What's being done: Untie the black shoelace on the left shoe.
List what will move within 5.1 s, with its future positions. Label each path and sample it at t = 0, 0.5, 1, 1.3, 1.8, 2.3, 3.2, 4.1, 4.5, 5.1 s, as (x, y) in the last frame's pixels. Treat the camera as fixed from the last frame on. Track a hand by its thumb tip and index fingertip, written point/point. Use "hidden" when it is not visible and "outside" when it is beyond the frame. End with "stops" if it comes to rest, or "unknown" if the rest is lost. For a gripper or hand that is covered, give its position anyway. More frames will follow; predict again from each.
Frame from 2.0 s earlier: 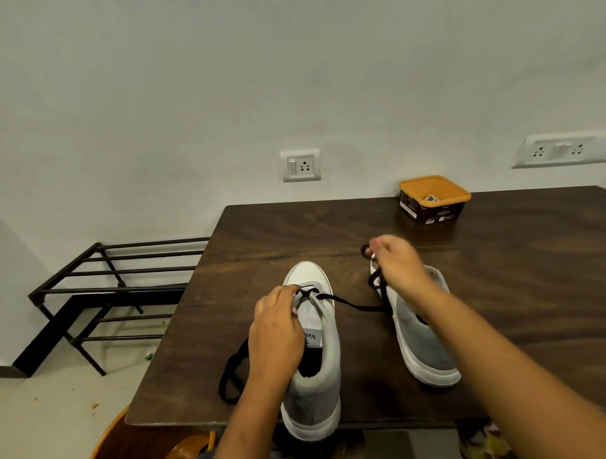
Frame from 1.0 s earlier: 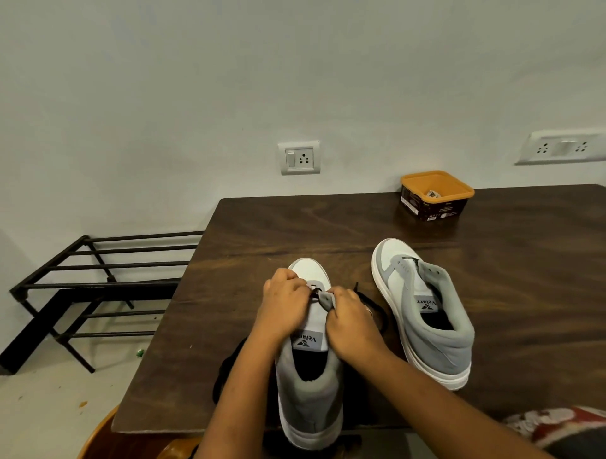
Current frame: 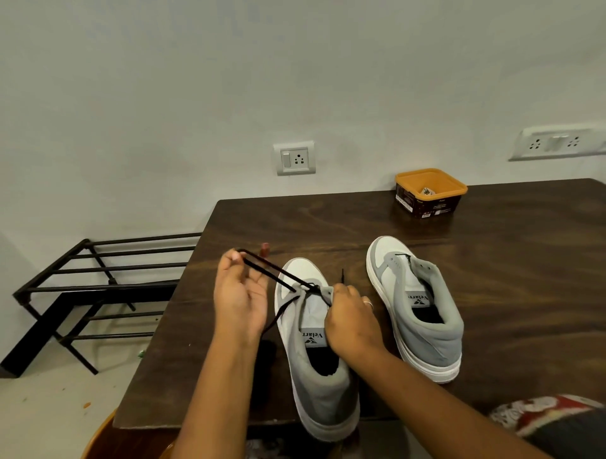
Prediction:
black shoelace: (279, 276) (235, 369) (268, 280) (246, 294) (223, 371) (231, 367) (222, 368) (225, 368) (224, 370) (327, 271)
left hand: (246, 259)/(243, 257) (309, 287)/(307, 288) (237, 245)/(236, 245) (133, 262)/(134, 268) (311, 284)/(306, 274) (301, 286)/(307, 289) (298, 309)/(298, 290) (287, 301)/(292, 290) (287, 301)/(294, 287) (282, 298)/(286, 290)
right hand: (333, 303)/(330, 290) (325, 299)/(326, 292) (330, 304)/(326, 286) (332, 303)/(326, 288) (329, 302)/(326, 288) (329, 304)/(326, 288) (312, 311)/(303, 283) (319, 290)/(326, 285) (308, 283)/(327, 299) (348, 250)/(348, 247)

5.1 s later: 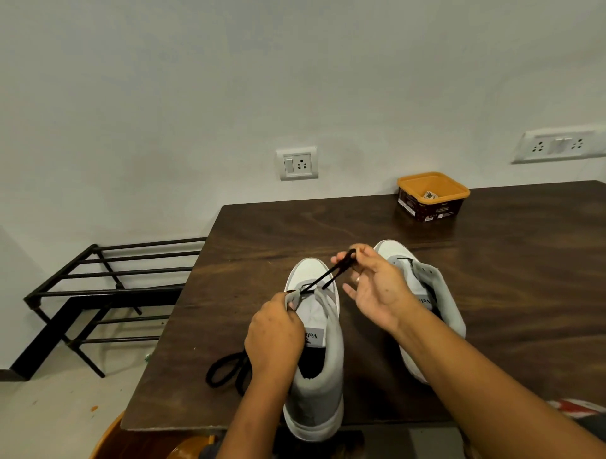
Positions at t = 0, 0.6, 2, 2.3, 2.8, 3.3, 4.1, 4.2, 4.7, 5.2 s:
black shoelace: (329, 274) (232, 371) (345, 272) (317, 294) (350, 297) (356, 291) (373, 259) (374, 277) (334, 294) (322, 294)
left hand: (286, 302)/(290, 293) (292, 301)/(299, 292) (290, 301)/(298, 292) (293, 300)/(299, 288) (291, 300)/(298, 291) (290, 300)/(297, 292) (289, 300)/(296, 288) (291, 301)/(298, 278) (293, 304)/(308, 279) (311, 303)/(308, 298)
right hand: (350, 254)/(350, 252) (305, 295)/(305, 307) (365, 222)/(362, 225) (307, 299)/(313, 293) (323, 286)/(328, 297) (346, 236)/(351, 247) (363, 213)/(370, 230) (362, 237)/(369, 245) (323, 291)/(326, 294) (312, 289)/(322, 304)

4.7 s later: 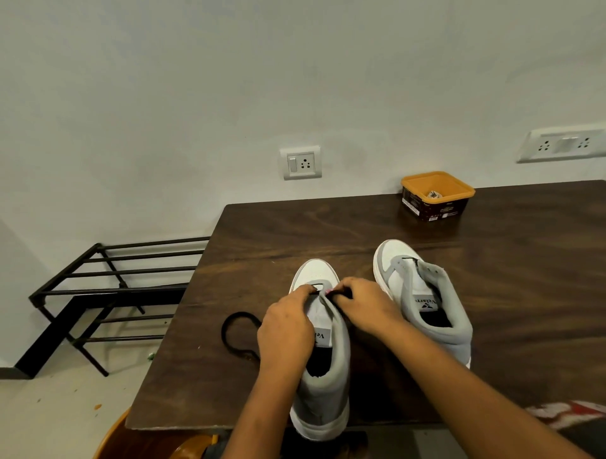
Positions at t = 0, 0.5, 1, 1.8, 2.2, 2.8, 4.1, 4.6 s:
black shoelace: (339, 293) (326, 294) (346, 303) (373, 287) (339, 291) (394, 245) (356, 286) (346, 302)
left hand: (297, 304)/(312, 278) (315, 303)/(313, 297) (303, 300)/(307, 294) (298, 302)/(306, 282) (303, 300)/(310, 284) (297, 300)/(305, 287) (300, 301)/(309, 284) (297, 300)/(299, 271)
right hand: (327, 290)/(330, 294) (316, 289)/(326, 304) (327, 288)/(333, 300) (368, 237)/(369, 240) (330, 290)/(331, 295) (393, 207)/(392, 213) (341, 256)/(347, 261) (336, 272)/(327, 281)

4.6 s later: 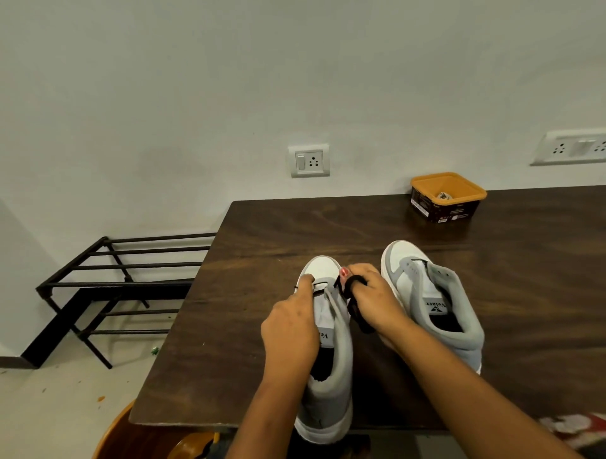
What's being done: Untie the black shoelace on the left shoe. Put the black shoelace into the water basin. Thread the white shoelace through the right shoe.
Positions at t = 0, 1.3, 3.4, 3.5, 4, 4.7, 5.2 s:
black shoelace: (354, 303) (195, 324) hidden hidden hidden hidden hidden
grey and white sneaker: (327, 352) (317, 313) stops
grey and white sneaker: (434, 305) (434, 305) (434, 305) (434, 305) (434, 305) (439, 305) (427, 289)
left hand: (304, 299)/(307, 270) (187, 328)/(197, 323) unknown
right hand: (344, 272)/(335, 281) (194, 311)/(179, 304) unknown

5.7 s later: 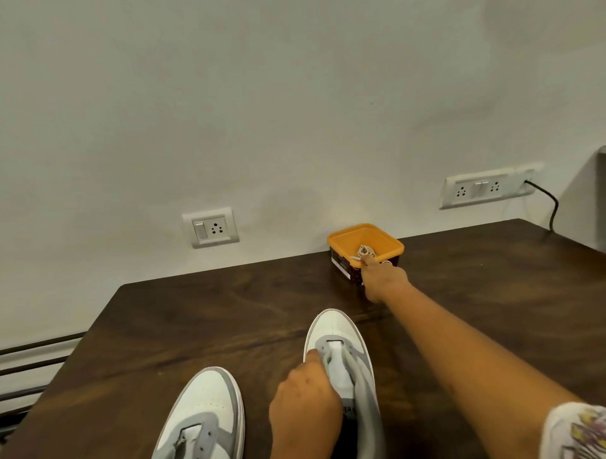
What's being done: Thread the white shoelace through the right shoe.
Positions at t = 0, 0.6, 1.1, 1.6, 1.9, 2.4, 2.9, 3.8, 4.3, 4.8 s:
grey and white sneaker: (202, 424) (202, 424) outside outside outside outside stops
grey and white sneaker: (347, 388) (345, 456) outside outside outside outside outside outside (286, 447) outside
orange and brown plastic tub: (365, 252) (409, 333) (496, 358) stops
white shoelace: hidden hidden hidden (400, 403) (392, 393) (382, 381) (359, 324) (329, 429) (390, 405) (348, 419)
left hand: (324, 360)/(317, 344) (311, 428)/(311, 410) outside/(230, 446) outside/(189, 397) (181, 424)/(181, 387) (320, 443)/(286, 419) outside/(251, 431) outside/(233, 405) (306, 425)/(260, 374) outside/(256, 406)
right hand: (375, 287)/(365, 263) (429, 393)/(405, 359) (354, 429)/(369, 408) outside/(337, 422) (319, 391)/(326, 390) (385, 394)/(388, 389) (378, 333)/(355, 318) (339, 390)/(316, 403) (429, 395)/(408, 389) (364, 390)/(341, 404)

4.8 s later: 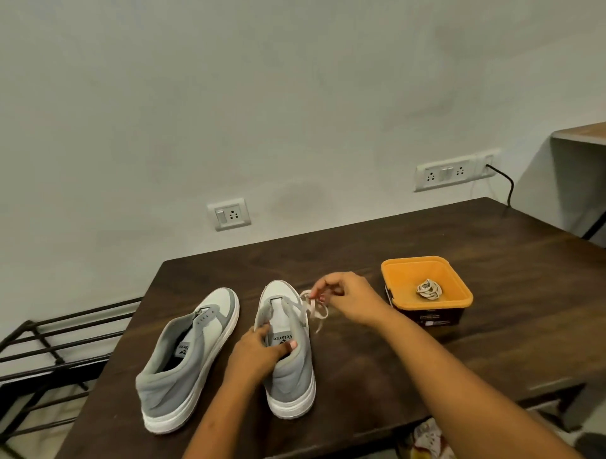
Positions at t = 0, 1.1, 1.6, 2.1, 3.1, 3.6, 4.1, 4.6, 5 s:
grey and white sneaker: (286, 348) (276, 369) (276, 369) (276, 369) (276, 369) (276, 364) (274, 364) stops
white shoelace: (314, 308) (305, 307) (285, 313) (243, 295) (266, 308) (222, 341) stops
left hand: (295, 340)/(266, 319) (212, 283)/(219, 275) (263, 270)/(297, 284) (136, 294)/(144, 280) (233, 332)/(230, 333) (276, 313)/(278, 319) (286, 323)/(289, 324) (285, 325)/(289, 328) (278, 322)/(291, 321)
right hand: (327, 298)/(312, 302) (326, 287)/(329, 298) (286, 280)/(288, 291) (329, 281)/(330, 290) (328, 317)/(316, 302) (305, 298)/(300, 302) (297, 307)/(295, 305) (296, 313)/(298, 300) (297, 312)/(297, 300)

